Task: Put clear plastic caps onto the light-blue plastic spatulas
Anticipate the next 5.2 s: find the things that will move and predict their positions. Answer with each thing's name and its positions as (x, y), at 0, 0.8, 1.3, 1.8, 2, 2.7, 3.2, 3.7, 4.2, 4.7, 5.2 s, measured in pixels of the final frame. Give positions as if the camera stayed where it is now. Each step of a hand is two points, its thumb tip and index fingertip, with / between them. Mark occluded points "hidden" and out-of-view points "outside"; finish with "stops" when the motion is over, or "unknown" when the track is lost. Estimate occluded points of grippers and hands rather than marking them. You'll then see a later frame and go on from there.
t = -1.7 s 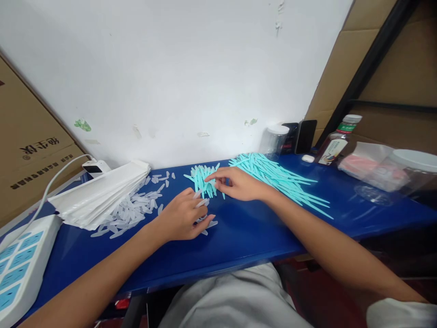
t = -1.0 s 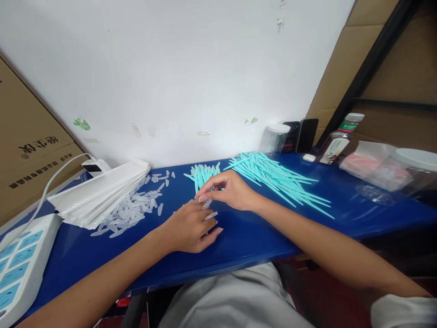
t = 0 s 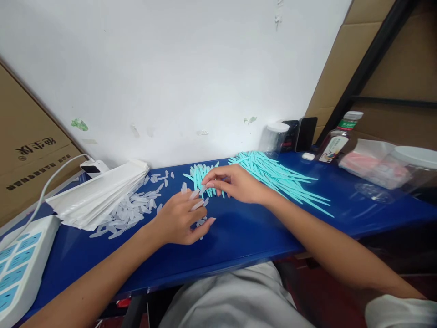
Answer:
bunch of clear plastic caps: (194, 197) (195, 197) (180, 182) (181, 183) (182, 183) (187, 189) (194, 194) (177, 180) (181, 182) (187, 186) (185, 186)
left hand: (211, 218)/(203, 218) (211, 220)/(204, 220) (197, 201)/(189, 206) (199, 203)/(190, 208) (198, 203)/(190, 208) (202, 212)/(193, 215) (207, 219)/(198, 223) (194, 199)/(185, 207) (196, 203)/(190, 209) (202, 208)/(194, 213) (201, 208)/(194, 214)
right hand: (207, 185)/(204, 187) (208, 182)/(205, 185) (203, 226)/(203, 219) (207, 211)/(209, 211) (204, 225)/(208, 219) (213, 194)/(214, 193) (208, 193)/(211, 194) (201, 240)/(201, 228) (208, 201)/(202, 202) (201, 191)/(208, 190) (199, 189)/(203, 191)

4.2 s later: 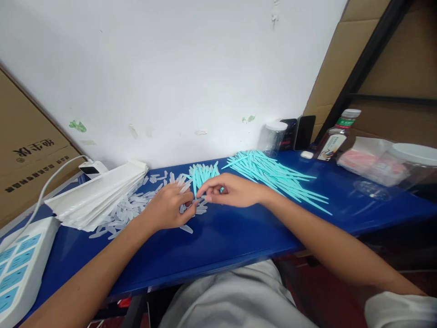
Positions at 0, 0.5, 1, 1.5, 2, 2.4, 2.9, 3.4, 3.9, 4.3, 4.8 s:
left hand: (195, 202)/(189, 208) (200, 207)/(193, 213) (199, 208)/(193, 214) (195, 198)/(185, 206) (191, 195)/(181, 204) (191, 198)/(182, 205) (194, 201)/(194, 206) (185, 196)/(181, 206) (187, 197)/(183, 207) (189, 198)/(186, 206) (189, 201)/(188, 207)
right hand: (206, 201)/(200, 202) (199, 191)/(206, 189) (196, 189)/(201, 190) (195, 184)/(201, 195) (192, 233)/(183, 234) (197, 215)/(194, 213) (189, 207)/(182, 204) (200, 217)/(201, 210) (205, 220)/(210, 216) (197, 193)/(199, 194) (196, 197)/(192, 195)

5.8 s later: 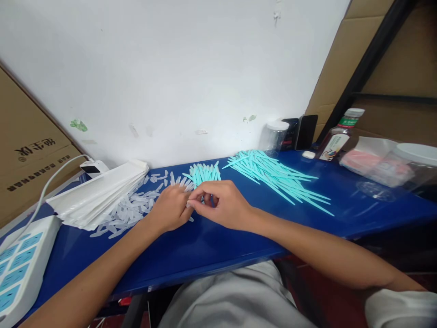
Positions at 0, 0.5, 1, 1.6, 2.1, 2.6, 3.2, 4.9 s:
bunch of clear plastic caps: (181, 183) (181, 182) (177, 180) (176, 184) (176, 184) (171, 180) (167, 183) hidden
left hand: (192, 201)/(190, 206) (196, 201)/(188, 209) (188, 195)/(186, 204) (185, 198)/(183, 213) (186, 198)/(185, 212) (181, 194)/(182, 208) (178, 198)/(178, 213) unknown
right hand: (193, 203)/(192, 204) (196, 201)/(191, 207) (203, 186)/(202, 189) (200, 191)/(204, 193) (196, 195)/(199, 187) (194, 204)/(199, 205) (200, 211)/(199, 208) (194, 185)/(200, 189)

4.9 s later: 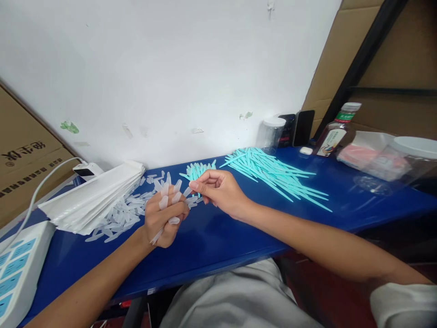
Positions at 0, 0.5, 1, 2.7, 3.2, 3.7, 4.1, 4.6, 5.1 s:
bunch of clear plastic caps: hidden (170, 194) (163, 187) (176, 198) (183, 196) (182, 190) (184, 189) (181, 187) (186, 193)
light-blue plastic spatula: hidden hidden hidden hidden hidden hidden hidden (278, 160) (241, 148)
light-blue plastic spatula: hidden hidden hidden hidden hidden hidden hidden (270, 150) (255, 147)
right hand: (188, 186)/(196, 190) (189, 192)/(193, 193) (194, 201)/(193, 201) (192, 190)/(190, 188) (230, 149)/(230, 155) (254, 179)/(264, 173) (257, 178)/(263, 178) (268, 160)/(277, 164) (249, 156)/(258, 162)

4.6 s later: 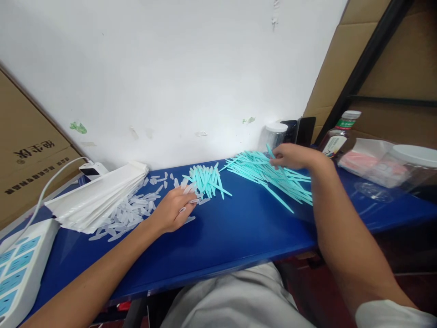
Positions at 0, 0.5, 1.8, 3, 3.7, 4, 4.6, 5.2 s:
bunch of clear plastic caps: (185, 189) (190, 195) (192, 200) (198, 216) (196, 207) (193, 201) stops
light-blue plastic spatula: hidden (234, 160) (219, 182) (221, 198) (214, 186) (210, 179) stops
light-blue plastic spatula: (280, 165) (244, 152) (273, 193) (279, 213) (247, 197) (227, 171) (217, 172) (213, 178)
light-blue plastic spatula: (272, 155) (258, 151) (243, 166) (240, 174) (243, 154) (252, 138) (250, 142) (242, 150)
left hand: (192, 202)/(191, 212) (195, 208)/(194, 220) (193, 215)/(184, 230) (200, 238)/(185, 252) (200, 227)/(187, 241) (196, 215)/(186, 232) (196, 215)/(185, 230) (198, 210)/(188, 230)
right hand: (270, 164)/(279, 168) (252, 160)/(261, 166) (236, 169)/(249, 179) (237, 183)/(251, 185) (239, 162)/(253, 170) (243, 143)/(242, 153) (236, 149)/(233, 156) (230, 156)/(229, 163)

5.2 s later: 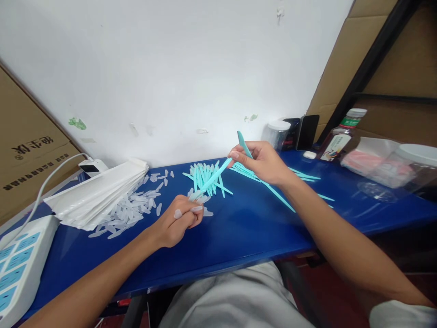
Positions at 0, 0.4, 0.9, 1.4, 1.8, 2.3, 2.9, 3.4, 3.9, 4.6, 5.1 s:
bunch of clear plastic caps: (195, 200) (195, 200) (197, 202) (188, 195) (188, 195) (190, 196) (193, 200) (197, 205) (182, 191) (178, 188) (177, 187)
light-blue plastic spatula: (212, 179) (211, 179) (210, 184) (203, 173) (204, 171) (205, 172) (211, 178) (210, 188) (198, 168) (192, 167) (191, 165)
light-blue plastic spatula: (214, 177) (218, 172) (213, 182) (206, 176) (206, 174) (208, 175) (213, 179) (213, 188) (201, 168) (196, 167) (195, 165)
light-blue plastic spatula: (245, 148) (254, 140) (241, 155) (234, 150) (225, 172) (212, 185) (213, 193) (219, 188) (190, 175) (184, 169) (183, 168)
light-blue plastic spatula: hidden hidden hidden hidden hidden hidden hidden (227, 191) (227, 191) (227, 179) (226, 170)
left hand: (199, 209)/(189, 229) (197, 211)/(187, 228) (200, 213)/(189, 229) (194, 201)/(185, 220) (193, 201)/(183, 218) (195, 201)/(185, 220) (197, 210)/(187, 225) (201, 217)/(191, 231) (190, 196)/(182, 213) (187, 191)/(177, 205) (186, 191)/(177, 204)
right hand: (232, 153)/(231, 161) (238, 148)/(237, 156) (225, 163)/(223, 170) (239, 150)/(237, 153) (230, 174)/(232, 169) (230, 180)/(223, 179) (231, 188)/(225, 187) (216, 196)/(222, 187) (230, 154)/(233, 156) (238, 183)/(240, 184) (235, 171)/(235, 174)

